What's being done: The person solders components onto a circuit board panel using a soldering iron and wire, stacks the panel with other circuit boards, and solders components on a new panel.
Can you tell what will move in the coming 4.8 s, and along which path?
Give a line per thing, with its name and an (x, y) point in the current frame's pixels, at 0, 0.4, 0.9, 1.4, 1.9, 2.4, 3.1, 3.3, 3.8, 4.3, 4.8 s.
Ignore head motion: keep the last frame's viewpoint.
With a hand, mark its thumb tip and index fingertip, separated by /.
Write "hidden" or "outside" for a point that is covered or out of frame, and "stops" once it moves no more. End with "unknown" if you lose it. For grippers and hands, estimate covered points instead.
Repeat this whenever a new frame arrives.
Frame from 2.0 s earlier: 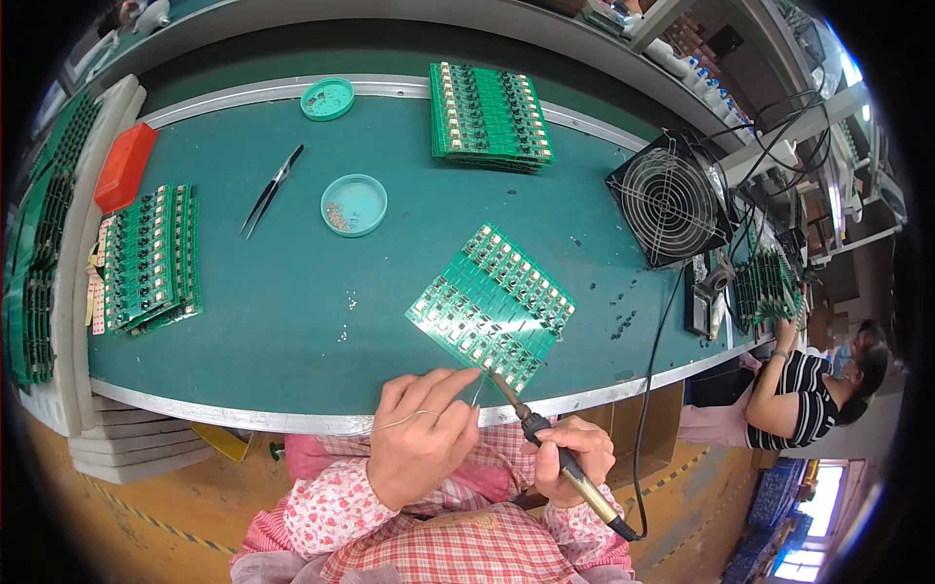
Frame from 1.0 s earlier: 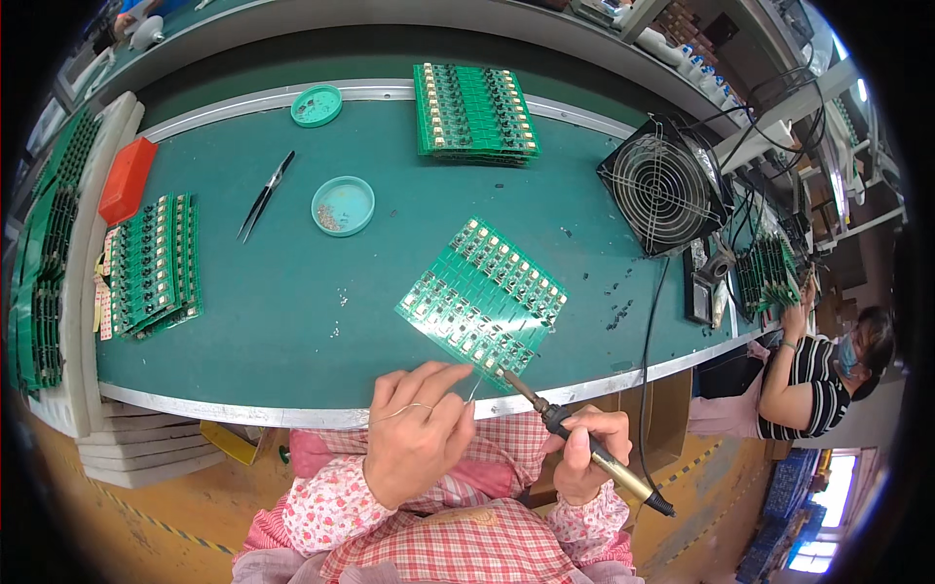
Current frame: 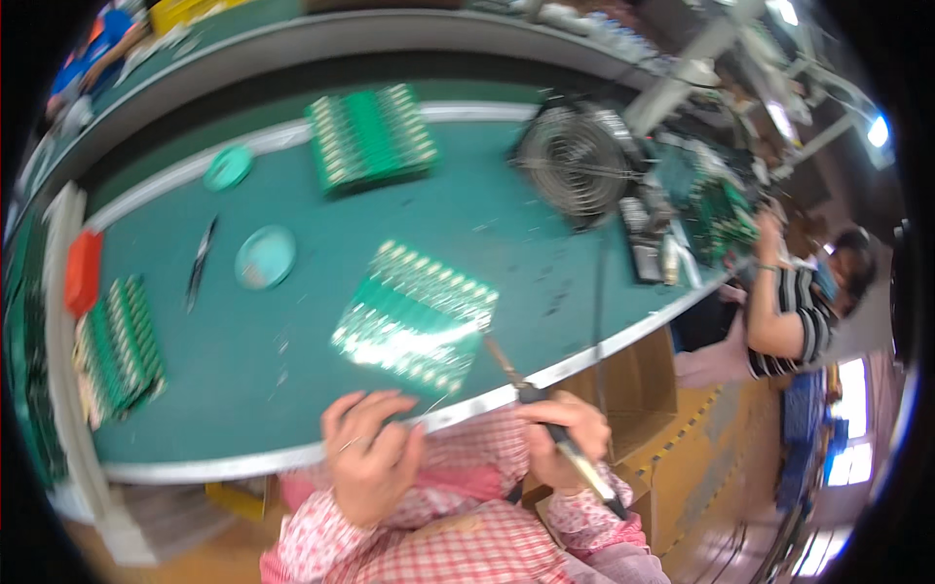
soldering iron: (552, 423) (513, 450) (506, 447) (488, 461) (516, 449) (529, 399) (471, 472) (509, 451) (531, 376) (546, 370) (561, 364)
thin solder wire: (365, 437) (371, 436) (377, 430) (380, 427) (372, 424) (371, 418) (373, 418) (369, 418) stops
left hand: (407, 429)/(398, 439) (410, 424)/(400, 437) (416, 417)/(405, 432) (417, 414)/(407, 426) (412, 415)/(404, 426) (414, 411)/(404, 424) stops
right hand: (511, 417)/(517, 405) (490, 448)/(503, 436) (482, 437)/(493, 429) (466, 452)/(470, 443) (488, 442)/(492, 436) (514, 386)/(517, 391) (454, 460)/(454, 457) (473, 444)/(476, 442) (517, 361)/(515, 370) unknown

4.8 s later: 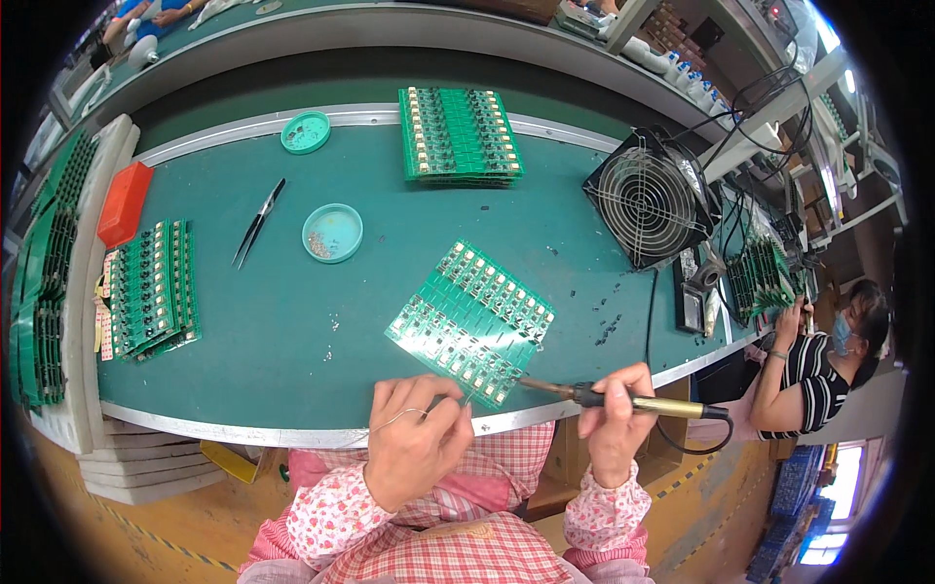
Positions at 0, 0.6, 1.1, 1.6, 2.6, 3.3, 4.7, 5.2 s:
soldering iron: (614, 400) (726, 312) (577, 475) (559, 469) (594, 426) (592, 400) (582, 451) (538, 479)
thin solder wire: (413, 409) (415, 413) (424, 422) (428, 422) (430, 407) (432, 405) stops
left hand: (460, 413)/(450, 424) (462, 413)/(454, 425) (469, 422)/(461, 430) (471, 420)/(465, 428) (478, 413)/(468, 420) (475, 408)/(469, 413) (483, 414)/(477, 417) (482, 417)/(474, 420)
right hand: (615, 381)/(604, 390) (722, 297)/(727, 283) (552, 468)/(566, 456) (533, 462)/(548, 454) (586, 413)/(583, 412) (573, 383)/(574, 392) (570, 439)/(569, 435) (512, 475)/(522, 463)

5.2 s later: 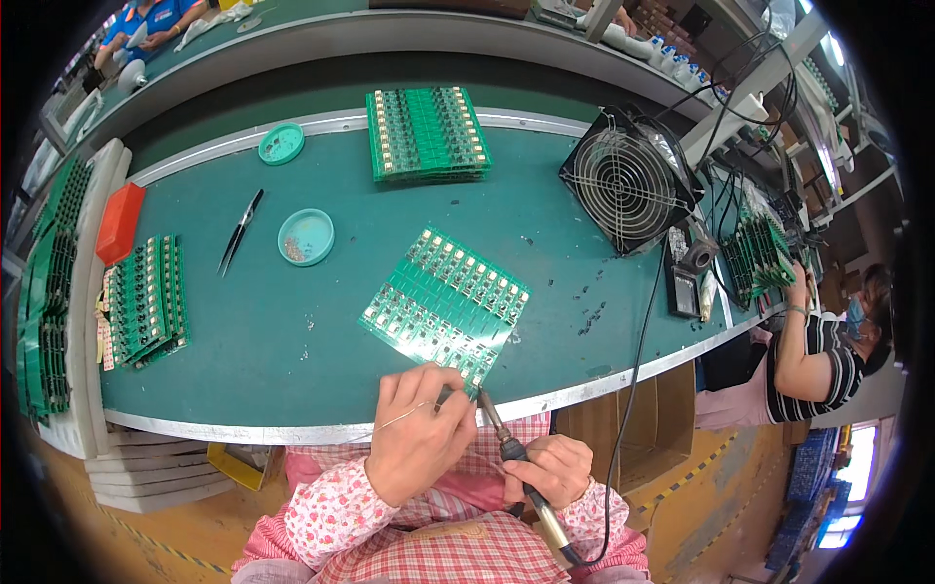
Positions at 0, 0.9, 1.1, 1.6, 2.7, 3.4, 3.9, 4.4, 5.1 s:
green circuit board panel: (446, 310) (446, 310) (446, 310) (446, 310) (446, 310) (448, 312) (461, 302) (462, 326) (445, 325)
soldering iron: (524, 474) (553, 337) (541, 316) (578, 431) (592, 411) (549, 286) (591, 287) (591, 353) (564, 380)
thin solder wire: (419, 404) (410, 407) (412, 410) (416, 402) (413, 404) (416, 421) (359, 393) (360, 314) hidden
left hand: (465, 411)/(456, 415) (460, 417)/(448, 422) (460, 419)/(450, 422) (461, 409)/(455, 410) (461, 411)/(454, 414) (468, 427)/(452, 426) (398, 394)/(410, 392) (389, 340)/(405, 335) (363, 335)/(379, 322)
right hand: (498, 470)/(506, 458) (535, 350)/(543, 324) (528, 332)/(535, 302) (586, 433)/(561, 420) (580, 406)/(580, 390) (535, 300)/(538, 270) (545, 300)/(578, 253) (545, 364)/(585, 330) (510, 393)/(557, 363)

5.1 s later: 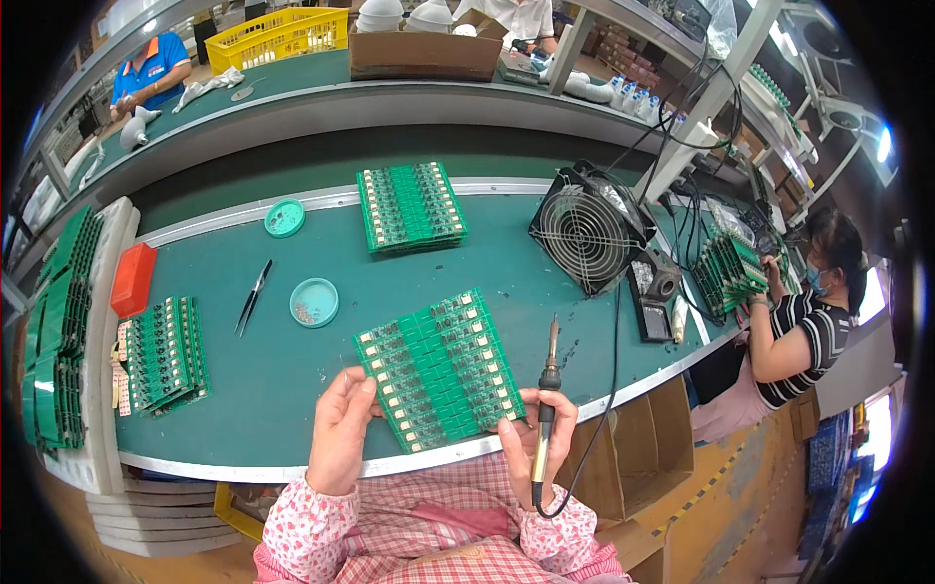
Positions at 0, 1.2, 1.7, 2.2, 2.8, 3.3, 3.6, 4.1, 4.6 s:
green circuit board panel: (438, 371) (475, 402) (466, 400) (458, 398) stops
soldering iron: (546, 409) (652, 338) (515, 461) (506, 440) (490, 472) (476, 475) (470, 475) (448, 491) (505, 444)
thin solder wire: hidden (482, 358) (397, 458) (355, 464) (352, 471) (357, 475) (359, 473) (356, 473) (346, 465)
left hand: (369, 383)/(382, 372) (487, 379)/(474, 376) (443, 468)/(434, 464) (387, 457)/(378, 466) (393, 446)/(383, 457) (399, 447)/(387, 454) (401, 445)/(390, 450) stops
right hand: (500, 425)/(538, 395) (636, 327)/(638, 318) (491, 470)/(499, 461) (464, 460)/(479, 430) (469, 470)/(468, 455) (452, 468)/(458, 460) (447, 468)/(452, 460) (433, 483)/(430, 471) (483, 439)/(490, 434)

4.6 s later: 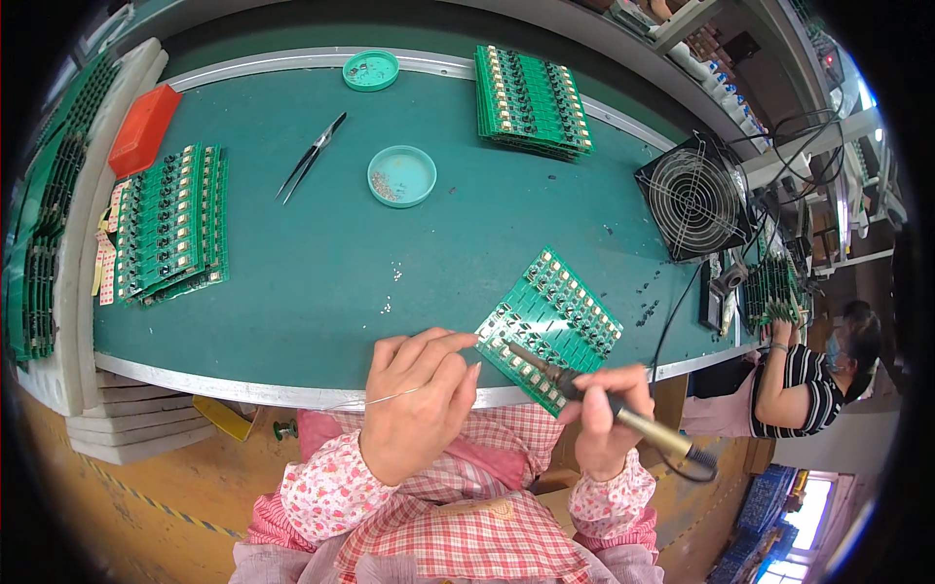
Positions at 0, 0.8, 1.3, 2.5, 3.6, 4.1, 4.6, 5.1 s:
soldering iron: (602, 400) (599, 341) (597, 346) (597, 416) (523, 453) (611, 379) (606, 357) (605, 356)
right hand: (581, 390)/(585, 384) (594, 325)/(584, 334) (592, 327)/(584, 337) (579, 403)/(581, 399) (505, 441)/(508, 430) (607, 362)/(595, 366) (599, 338)/(588, 348) (604, 337)/(592, 346)

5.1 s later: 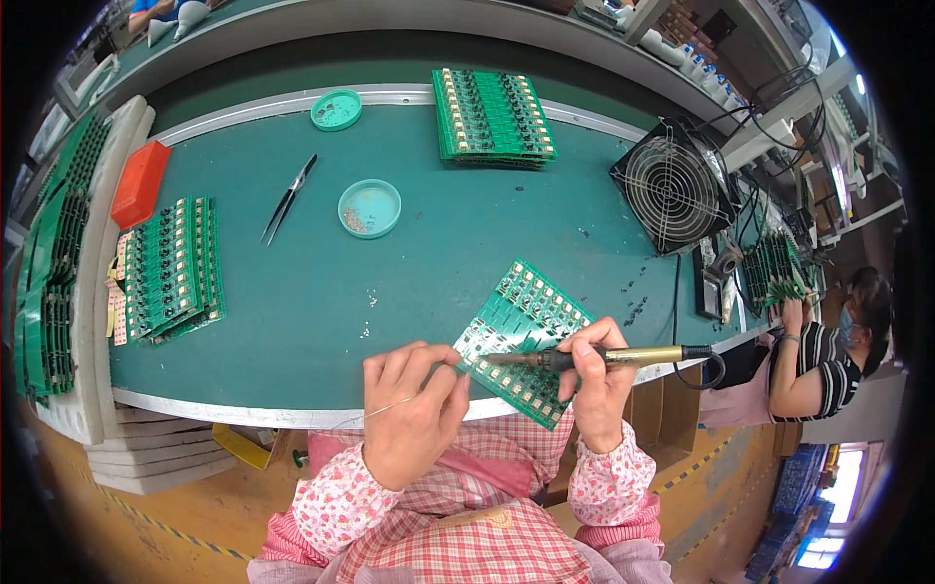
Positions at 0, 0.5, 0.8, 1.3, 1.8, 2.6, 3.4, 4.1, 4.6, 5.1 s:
soldering iron: (586, 359) (588, 427) (567, 444) (533, 462) (561, 464) (534, 460) (542, 469) (561, 455) (524, 477) (593, 443)
thin solder wire: (396, 403) (413, 413) (413, 413) (413, 412) (409, 415) (415, 413) (410, 415) (428, 416) stops
left hand: (457, 382)/(447, 389) (472, 396)/(464, 398) (469, 394)/(463, 392) (469, 393)/(463, 392) (467, 400)/(461, 399) (469, 392)/(463, 391) (468, 397)/(462, 396) (479, 398)/(474, 395) stops
right hand: (581, 340)/(573, 350) (579, 414)/(575, 408) (546, 431)/(554, 426) (512, 445)/(518, 436) (531, 451)/(538, 446) (517, 444)/(522, 437) (515, 454)/(520, 446) (540, 447)/(551, 438) (503, 463)/(511, 452) (574, 433)/(576, 428)

